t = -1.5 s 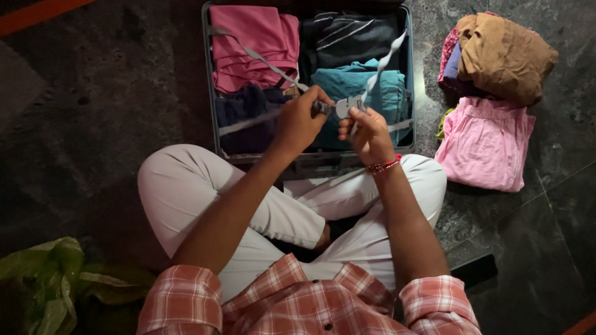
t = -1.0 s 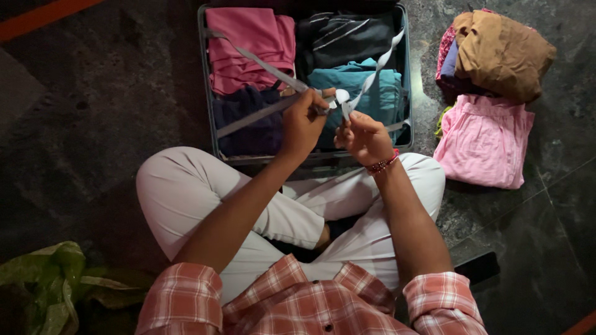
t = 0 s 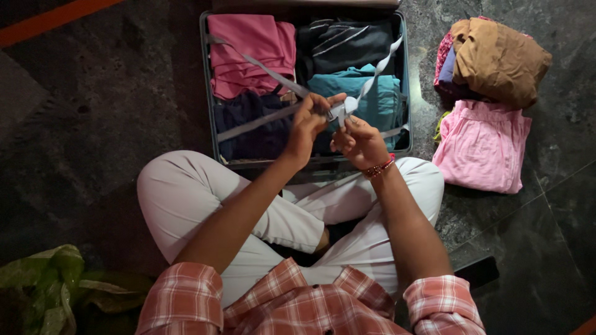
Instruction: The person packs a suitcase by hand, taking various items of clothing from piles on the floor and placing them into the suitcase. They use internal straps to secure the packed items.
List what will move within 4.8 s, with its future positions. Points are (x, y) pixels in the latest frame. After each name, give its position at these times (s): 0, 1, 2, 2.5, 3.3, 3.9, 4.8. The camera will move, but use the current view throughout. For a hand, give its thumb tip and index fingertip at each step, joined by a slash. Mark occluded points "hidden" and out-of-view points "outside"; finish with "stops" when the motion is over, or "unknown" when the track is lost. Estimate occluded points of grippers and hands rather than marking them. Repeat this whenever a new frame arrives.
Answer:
grey strap with buckle socket: (333, 112) (331, 112) (329, 112) (331, 111) (297, 77) (307, 87) (300, 72)
twisted grey strap with buckle clip: (349, 106) (350, 110) (347, 108) (348, 107) (319, 72) (319, 86) (336, 127)
left hand: (323, 119)/(323, 107) (336, 113)/(334, 103) (332, 113)/(325, 109) (334, 113)/(324, 109) (270, 66)/(271, 64) (309, 98)/(306, 70) (286, 76)/(289, 84)
right hand: (350, 119)/(345, 128) (367, 105)/(345, 120) (345, 113)/(339, 115) (361, 104)/(378, 85) (336, 58)/(337, 57) (329, 75)/(331, 80) (347, 117)/(342, 121)

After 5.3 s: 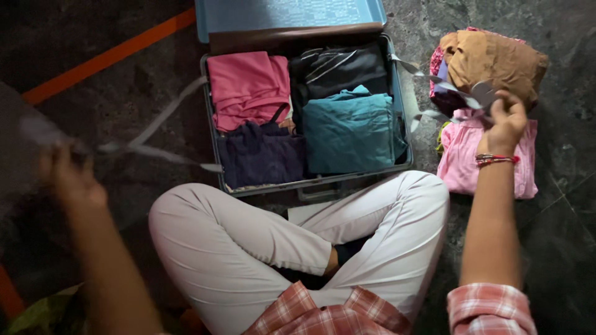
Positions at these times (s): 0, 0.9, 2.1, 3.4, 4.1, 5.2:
grey strap with buckle socket: (45, 132) (115, 166) (121, 161) stops
twisted grey strap with buckle clip: (481, 95) (412, 132) stops
light pink folded garment: (480, 156) (480, 156) (493, 143) (267, 127) (247, 112) (249, 121)
left hand: (62, 142)/(56, 139) (109, 140)/(92, 141) (244, 118)/(237, 114) (184, 92)/(233, 80) (225, 89)/(199, 58) (228, 136)/(207, 79)
right hand: (497, 98)/(501, 92) (432, 139)/(433, 134) (517, 153)/(512, 151) (336, 134)/(335, 115) (291, 122)/(300, 98) (288, 163)/(300, 126)

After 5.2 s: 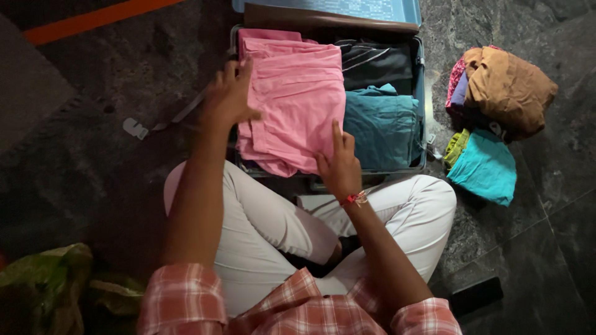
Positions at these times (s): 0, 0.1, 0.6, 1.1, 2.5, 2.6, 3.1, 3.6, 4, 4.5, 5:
left hand: (259, 119)/(248, 58) (256, 136)/(257, 63) (255, 139)/(275, 80) (255, 131)/(265, 83) (281, 110)/(280, 61) (295, 107)/(303, 72) (303, 101)/(333, 88) (325, 123)/(329, 82) (322, 139)/(330, 86) (284, 83)/(270, 53) (279, 79)/(271, 56)
right hand: (317, 156)/(336, 121) (313, 156)/(332, 121) (283, 159)/(284, 124) (280, 161)/(274, 122) (332, 115)/(353, 94) (336, 129)/(352, 111) (307, 154)/(307, 129) (316, 156)/(315, 143) (317, 169)/(314, 164) (289, 125)/(296, 98) (280, 118)/(291, 90)

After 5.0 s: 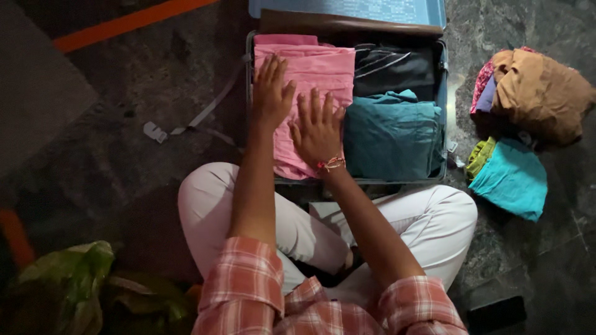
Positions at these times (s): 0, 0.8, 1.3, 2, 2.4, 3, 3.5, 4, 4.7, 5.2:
turquoise folded shorts: (511, 179) (511, 179) (511, 179) (511, 179) (511, 179) (511, 179) (511, 179) (521, 176) (559, 143) (373, 148)
left hand: (292, 84)/(284, 61) (256, 110)/(258, 95) (258, 100)/(257, 88) (273, 139)/(271, 72) (277, 136)/(274, 68) (297, 128)/(301, 89) (297, 125)/(299, 87) (296, 125)/(298, 87) (298, 125)/(299, 90) (306, 87)/(335, 90)
right hand: (291, 123)/(303, 95) (294, 124)/(305, 96) (284, 134)/(296, 103) (288, 103)/(307, 70) (289, 111)/(305, 75) (469, 147)/(487, 136) (505, 203)/(503, 209) (518, 194)/(515, 194) (556, 145)/(573, 153) (402, 145)/(401, 130)

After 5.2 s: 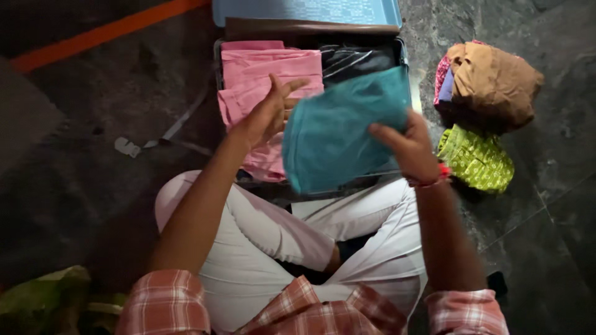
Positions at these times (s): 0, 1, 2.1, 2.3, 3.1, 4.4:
turquoise folded shorts: (345, 130) (351, 53) (359, 60) (358, 59) (374, 58) (366, 64)
green patterned garment: (477, 159) (477, 159) (477, 159) (477, 159) (477, 159) (490, 152)
left hand: (278, 82)/(307, 84) (317, 46)/(305, 10) (332, 92)/(344, 35) (334, 92)/(345, 32) (347, 89)/(354, 45) (276, 103)/(276, 83)
right hand: (373, 129)/(371, 116) (381, 52)/(383, 34) (360, 91)/(374, 38) (360, 90)/(377, 40) (395, 86)/(401, 45) (500, 156)/(488, 154)

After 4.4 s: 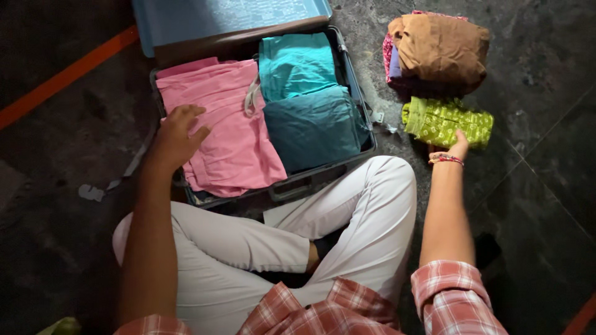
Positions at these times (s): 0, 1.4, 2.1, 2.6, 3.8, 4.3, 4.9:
green patterned garment: (448, 123) (397, 23) (292, 56) (298, 47) (290, 63) (304, 53) (301, 69)
yellow striped cloth: hidden hidden (282, 68) (276, 71) (191, 155) stops
left hand: (209, 130)/(203, 110) (214, 133)/(207, 113) (212, 136)/(205, 115) (215, 138)/(209, 115) (229, 97)/(231, 80) (304, 86)/(305, 60) (299, 92)/(290, 42)
right hand: (462, 124)/(452, 123) (403, 32)/(433, 7) (294, 84)/(294, 49) (285, 107)/(282, 57) (309, 40)/(302, 19) (316, 19)/outside (315, 90)/(312, 69)

